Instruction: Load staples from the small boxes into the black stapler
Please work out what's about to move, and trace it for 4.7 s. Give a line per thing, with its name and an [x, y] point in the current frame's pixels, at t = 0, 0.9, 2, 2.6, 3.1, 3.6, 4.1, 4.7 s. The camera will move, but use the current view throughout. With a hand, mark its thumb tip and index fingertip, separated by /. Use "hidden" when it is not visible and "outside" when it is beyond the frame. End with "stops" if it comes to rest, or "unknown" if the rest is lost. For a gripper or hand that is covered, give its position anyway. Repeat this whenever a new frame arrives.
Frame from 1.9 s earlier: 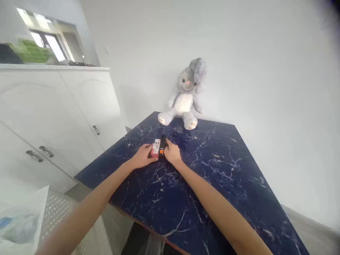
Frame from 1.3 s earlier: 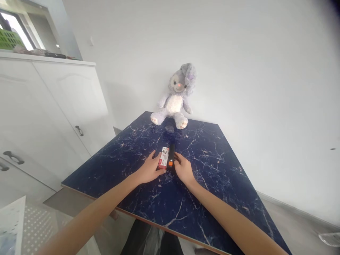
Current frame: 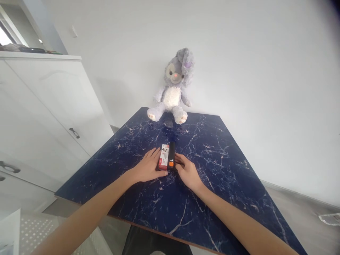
left hand: [167, 173]/[166, 149] [163, 173]/[164, 140] [155, 150]/[158, 145] [155, 152]/[158, 146] [155, 152]/[157, 146] [168, 173]/[174, 158] [166, 165]/[168, 160] [164, 167]/[169, 157]
right hand: [179, 165]/[173, 155] [181, 165]/[180, 151] [185, 160]/[180, 155] [185, 159]/[180, 155] [185, 159]/[180, 155] [185, 159]/[180, 155] [185, 159]/[180, 151] [182, 164]/[177, 152]

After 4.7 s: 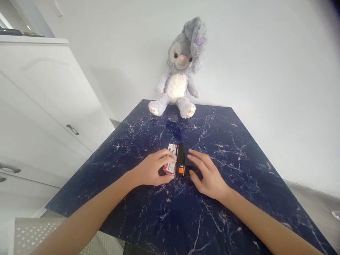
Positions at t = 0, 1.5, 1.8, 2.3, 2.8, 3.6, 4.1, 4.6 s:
black stapler: [181, 159] [253, 151] [264, 149] [262, 150] [260, 149] stops
red and white staple box: [171, 166] [240, 151] [248, 147] [249, 149] stops
small white box with a black picture: [173, 149] [236, 141] [244, 138] [244, 139] [240, 140] stops
left hand: [171, 176]/[176, 163] [243, 162]/[241, 151] [253, 159]/[248, 145] [249, 157]/[240, 144] [199, 150]/[191, 156] [184, 151]/[188, 151] [186, 149]/[188, 142] [186, 149]/[188, 143]
right hand: [193, 171]/[186, 157] [252, 164]/[250, 151] [258, 161]/[265, 146] [261, 162]/[272, 149] [248, 168]/[258, 182] [194, 155]/[198, 161] [198, 153]/[195, 147] [195, 154]/[192, 147]

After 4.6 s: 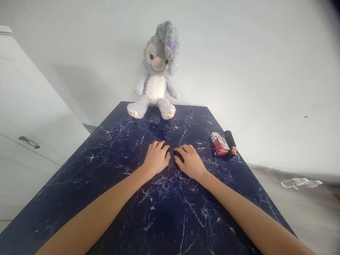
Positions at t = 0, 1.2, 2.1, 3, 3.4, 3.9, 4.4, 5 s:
black stapler: [231, 143] [231, 143] [227, 140] [123, 137] [128, 140] [154, 168] [172, 167] [177, 169]
red and white staple box: [221, 146] [221, 146] [221, 146] [119, 137] [133, 152] [151, 170] [150, 160] [149, 148]
small white box with a black picture: [215, 137] [215, 137] [215, 137] [120, 130] [133, 139] [155, 153] [160, 153] [160, 153]
left hand: [169, 152]/[170, 145] [173, 155]/[173, 148] [135, 152]/[138, 150] [113, 142]/[111, 135] [127, 129]/[130, 128] [151, 159]/[156, 146] [156, 171]/[163, 165] [150, 161]/[156, 160]
right hand: [178, 155]/[175, 149] [177, 158]/[170, 150] [224, 141]/[222, 144] [122, 135]/[128, 133] [130, 135]/[133, 129] [159, 163]/[161, 157] [178, 172]/[186, 172] [188, 174]/[185, 169]

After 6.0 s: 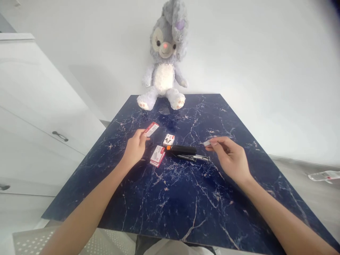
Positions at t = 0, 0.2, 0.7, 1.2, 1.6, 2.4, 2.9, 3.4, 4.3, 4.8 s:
red and white staple box: [151, 130] [164, 139] [183, 162] [184, 164] [177, 160] [178, 160] [183, 159] [185, 168] [149, 142] [152, 143]
strip of staples: [207, 143] [199, 148] [192, 153] [190, 154] [192, 151] [195, 156] hidden hidden hidden hidden
left hand: [146, 134]/[148, 131] [156, 141]/[157, 139] [170, 152]/[175, 148] [176, 162]/[182, 158] [172, 157]/[173, 155] [171, 157]/[172, 156] [173, 160]/[177, 157] [178, 180]/[180, 158] [147, 139]/[146, 138] [155, 144]/[156, 139]
right hand: [213, 143]/[210, 144] [206, 152]/[200, 150] [195, 167]/[190, 159] [192, 174]/[189, 160] [192, 169]/[190, 155] [197, 159]/[196, 154] [199, 154]/[202, 143] [195, 159]/[189, 156] [199, 158]/[196, 153] [198, 159]/[198, 147]

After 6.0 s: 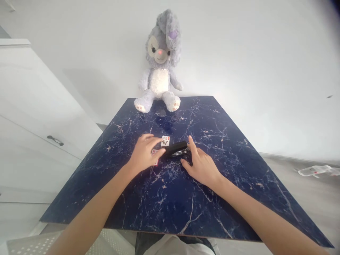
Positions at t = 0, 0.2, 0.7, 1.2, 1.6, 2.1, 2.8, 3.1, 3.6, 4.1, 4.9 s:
black stapler: [175, 150] [174, 150] [174, 150] [174, 144] [159, 142] [138, 132] stops
red and white staple box: [143, 143] [143, 143] [146, 150] [137, 145] hidden hidden [118, 138] stops
red and white staple box: [155, 157] [155, 157] [155, 157] [155, 154] [150, 150] [138, 146] [124, 143] stops
small white box with a black picture: [165, 141] [165, 141] [165, 141] [165, 141] [150, 136] [129, 128] stops
left hand: [162, 149]/[162, 140] [149, 144]/[150, 139] [155, 151]/[155, 145] [161, 154]/[161, 139] [150, 148]/[148, 135] [124, 137]/[127, 129] [166, 149]/[172, 141] [184, 153]/[187, 148] [184, 153]/[188, 147] [184, 153]/[187, 148] [184, 157]/[186, 149]
right hand: [185, 159]/[190, 136] [187, 158]/[190, 137] [185, 160]/[188, 139] [182, 149]/[183, 134] [152, 159]/[157, 129] [134, 145]/[139, 121] [191, 148]/[188, 143] [186, 160]/[183, 145] [188, 157]/[183, 146] stops

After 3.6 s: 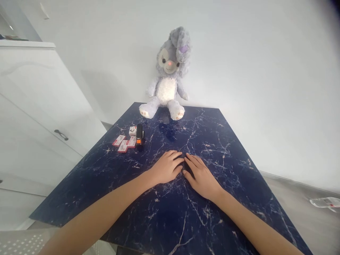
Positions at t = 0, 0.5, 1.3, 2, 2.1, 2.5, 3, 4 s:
black stapler: [140, 135] [140, 135] [140, 135] [140, 135] [140, 135] [147, 137] [157, 142] [185, 155]
red and white staple box: [119, 140] [119, 140] [119, 140] [119, 140] [121, 140] [126, 151] hidden hidden
red and white staple box: [123, 146] [123, 146] [123, 146] [123, 146] [123, 146] [131, 148] [140, 156] [160, 176]
red and white staple box: [132, 142] [132, 142] [132, 142] [132, 142] [132, 142] [140, 144] hidden hidden
small white box with a black picture: [133, 131] [133, 131] [133, 131] [133, 131] [133, 131] hidden hidden [175, 162]
left hand: [182, 166]/[187, 160] [183, 166]/[187, 161] [182, 170]/[186, 162] [118, 128]/[122, 130] [120, 127]/[124, 129] [141, 132]/[144, 130] unknown
right hand: [186, 171]/[183, 158] [186, 171]/[183, 158] [186, 171]/[183, 159] [186, 171]/[183, 160] [186, 171]/[183, 160] [186, 170]/[183, 160] [186, 171]/[183, 161] [187, 170]/[190, 149]

